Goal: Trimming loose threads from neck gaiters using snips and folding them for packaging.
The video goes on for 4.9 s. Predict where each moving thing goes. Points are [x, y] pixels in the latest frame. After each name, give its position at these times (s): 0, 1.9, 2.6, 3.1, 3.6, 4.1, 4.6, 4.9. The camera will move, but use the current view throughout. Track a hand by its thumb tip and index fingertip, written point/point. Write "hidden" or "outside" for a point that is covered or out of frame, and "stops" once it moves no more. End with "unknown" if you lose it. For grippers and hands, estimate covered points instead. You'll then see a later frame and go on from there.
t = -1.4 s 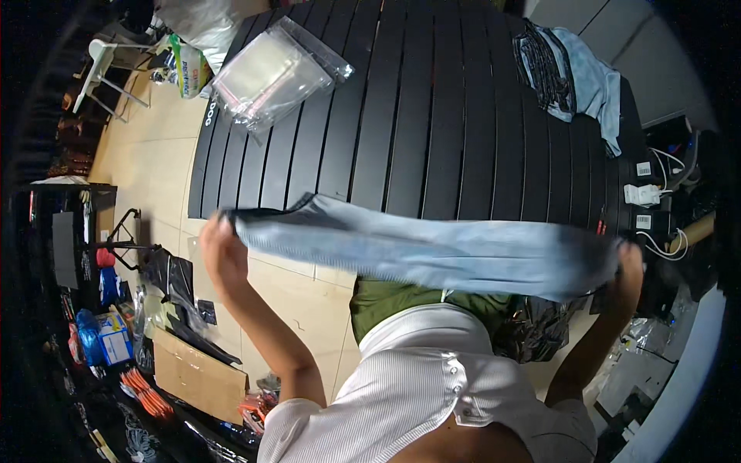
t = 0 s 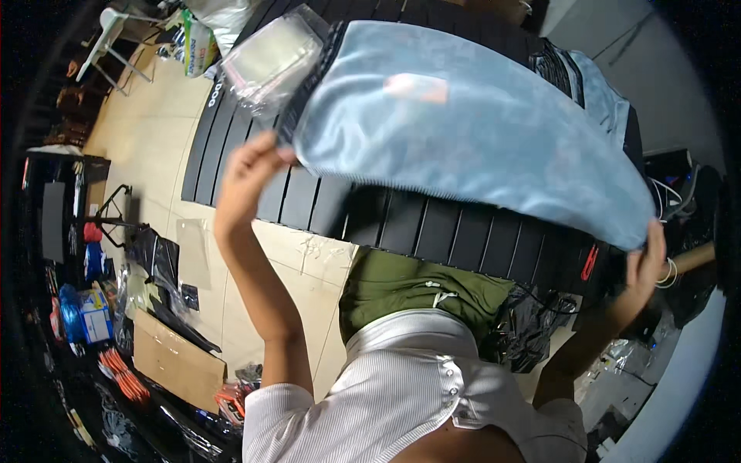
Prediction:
dark camouflage neck gaiter with orange badge: [463, 133] [468, 163] [466, 164] [492, 200] [523, 250] [513, 147] [480, 155] [477, 158]
left hand: [286, 152]/[294, 151] [306, 126]/[310, 115] [385, 132]/[365, 102] [352, 132]/[349, 103] [292, 142]/[292, 109] [326, 156]/[321, 111] [394, 213]/[385, 177] [398, 218]/[393, 183]
right hand: [652, 225]/[647, 215] [597, 195]/[584, 181] [543, 211]/[541, 202] [617, 205]/[602, 186] [673, 273]/[676, 268] [638, 228]/[644, 194] [587, 248]/[595, 259] [588, 253]/[592, 258]

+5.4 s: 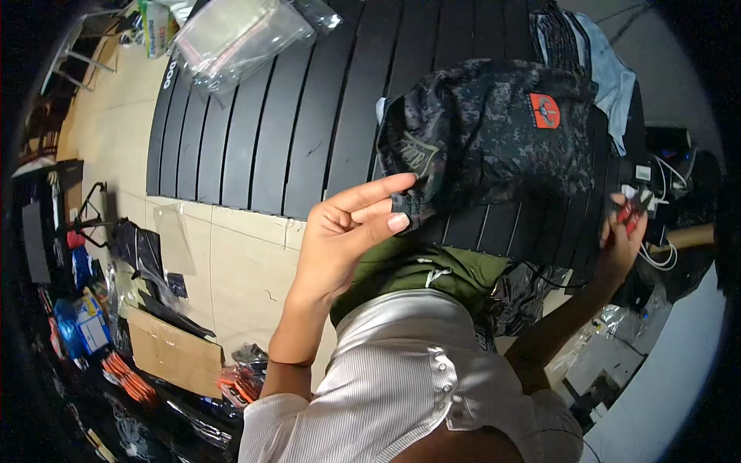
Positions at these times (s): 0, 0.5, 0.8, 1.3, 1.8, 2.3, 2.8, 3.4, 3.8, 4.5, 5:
red-handled thread snips: [629, 212] [488, 224] [487, 224] [483, 223] [479, 223] [504, 227] [491, 269] [463, 219] [469, 221] [467, 220] [475, 220]
left hand: [402, 223]/[402, 177] [416, 230]/[416, 184] [416, 229]/[418, 188] [423, 230]/[427, 190] [421, 231]/[423, 191] [418, 231]/[416, 174] [402, 220]/[400, 173] [403, 227]/[407, 190] [405, 229]/[410, 193] stops
right hand: [614, 213]/[619, 195] [479, 247]/[497, 205] [476, 243]/[498, 207] [476, 245]/[490, 201] [476, 242]/[490, 203] [468, 249]/[477, 198] [433, 272]/[445, 262] [450, 241]/[470, 204] [456, 244]/[474, 207] [458, 241]/[479, 206] [464, 244]/[486, 206]

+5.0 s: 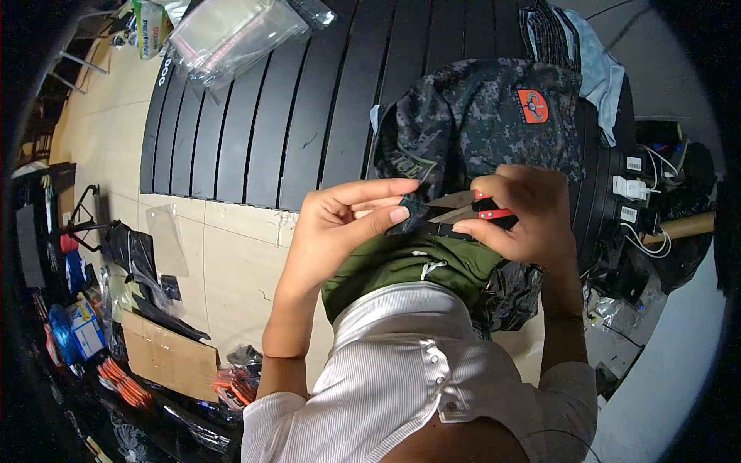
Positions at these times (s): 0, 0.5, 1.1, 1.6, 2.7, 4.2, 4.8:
red-handled thread snips: [470, 207] [466, 211] [464, 212] [490, 209] [488, 196] [461, 210] [462, 213]
left hand: [400, 214]/[406, 184] [404, 218]/[413, 187] [403, 220]/[412, 187] [403, 220]/[411, 186] [404, 209]/[406, 197] [404, 214]/[408, 207] [405, 223]/[410, 220]
right hand: [460, 230]/[481, 191] [460, 234]/[476, 193] [456, 233]/[474, 192] [464, 233]/[479, 192] [471, 209]/[470, 182] [448, 237]/[475, 195] [457, 244]/[480, 195]

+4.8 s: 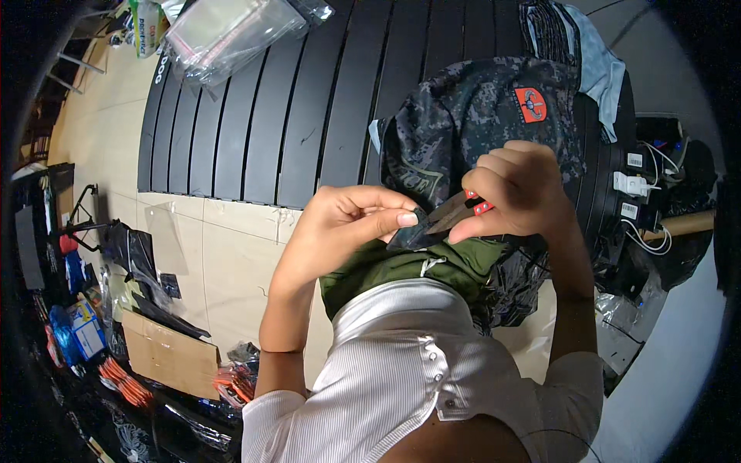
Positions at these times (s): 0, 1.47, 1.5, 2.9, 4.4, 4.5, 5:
dark camouflage neck gaiter with orange badge: [479, 125] [481, 134] [482, 134] [485, 133] [688, 111] hidden [502, 151]
red-handled thread snips: [463, 208] [445, 258] [441, 260] [585, 170] hidden hidden hidden
left hand: [406, 218]/[411, 215] [402, 206]/[411, 200] [403, 206]/[412, 201] [347, 163]/[347, 130] unknown
right hand: [458, 239]/[481, 190] [426, 238]/[430, 223] [424, 238]/[424, 222] [573, 167]/[578, 172] [569, 151]/[596, 145] [592, 153]/[606, 146] [608, 170]/[589, 174]

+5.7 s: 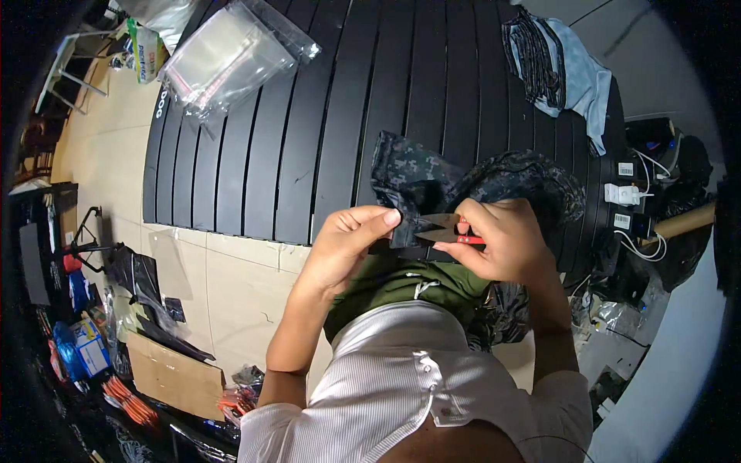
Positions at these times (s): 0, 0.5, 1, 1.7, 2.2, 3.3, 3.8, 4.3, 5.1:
red-handled thread snips: [454, 229] [453, 236] [448, 265] [449, 228] [450, 243] [477, 233] [474, 238] [476, 236] [467, 241]
left hand: [395, 218]/[401, 225] [397, 218]/[399, 230] [400, 225]/[403, 232] [399, 221]/[404, 221] [412, 227]/[417, 225] [409, 213]/[419, 213] [415, 232]/[420, 215] [416, 231]/[421, 226] [425, 242]/[426, 251]
right hand: [445, 249]/[468, 227] [454, 254]/[474, 233] [455, 273]/[467, 249] [436, 249]/[460, 232] [433, 254]/[457, 251] [455, 244]/[472, 237] [466, 258]/[494, 228] [467, 253]/[504, 230] [464, 260]/[503, 230]

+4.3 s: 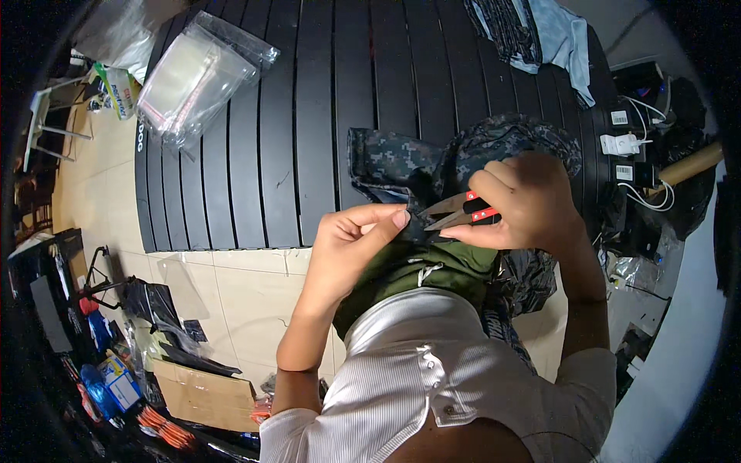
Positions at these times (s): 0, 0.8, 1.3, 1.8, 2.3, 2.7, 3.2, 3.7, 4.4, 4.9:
dark camouflage neck gaiter with orange badge: [461, 160] [450, 169] [446, 171] [457, 171] [457, 173] [455, 174] [461, 177] [471, 178] [483, 170] [481, 172]
red-handled thread snips: [465, 211] [457, 218] [454, 219] [470, 235] [457, 227] [456, 229] [414, 294] [474, 240] [462, 219] [458, 217]
left hand: [399, 215]/[406, 209] [411, 225]/[414, 234] [412, 225]/[413, 236] [406, 226]/[406, 236] [412, 227]/[413, 235] [413, 229]/[416, 236] [390, 208]/[396, 210] [400, 205]/[400, 200] [427, 210]/[414, 190] [422, 212]/[410, 198]
right hand: [460, 230]/[494, 200] [457, 238]/[493, 200] [458, 239]/[491, 202] [470, 256]/[503, 218] [455, 249]/[488, 216] [456, 250]/[495, 219] [412, 287]/[428, 267] [455, 249]/[469, 223] [446, 232]/[459, 217] [443, 230]/[460, 222]

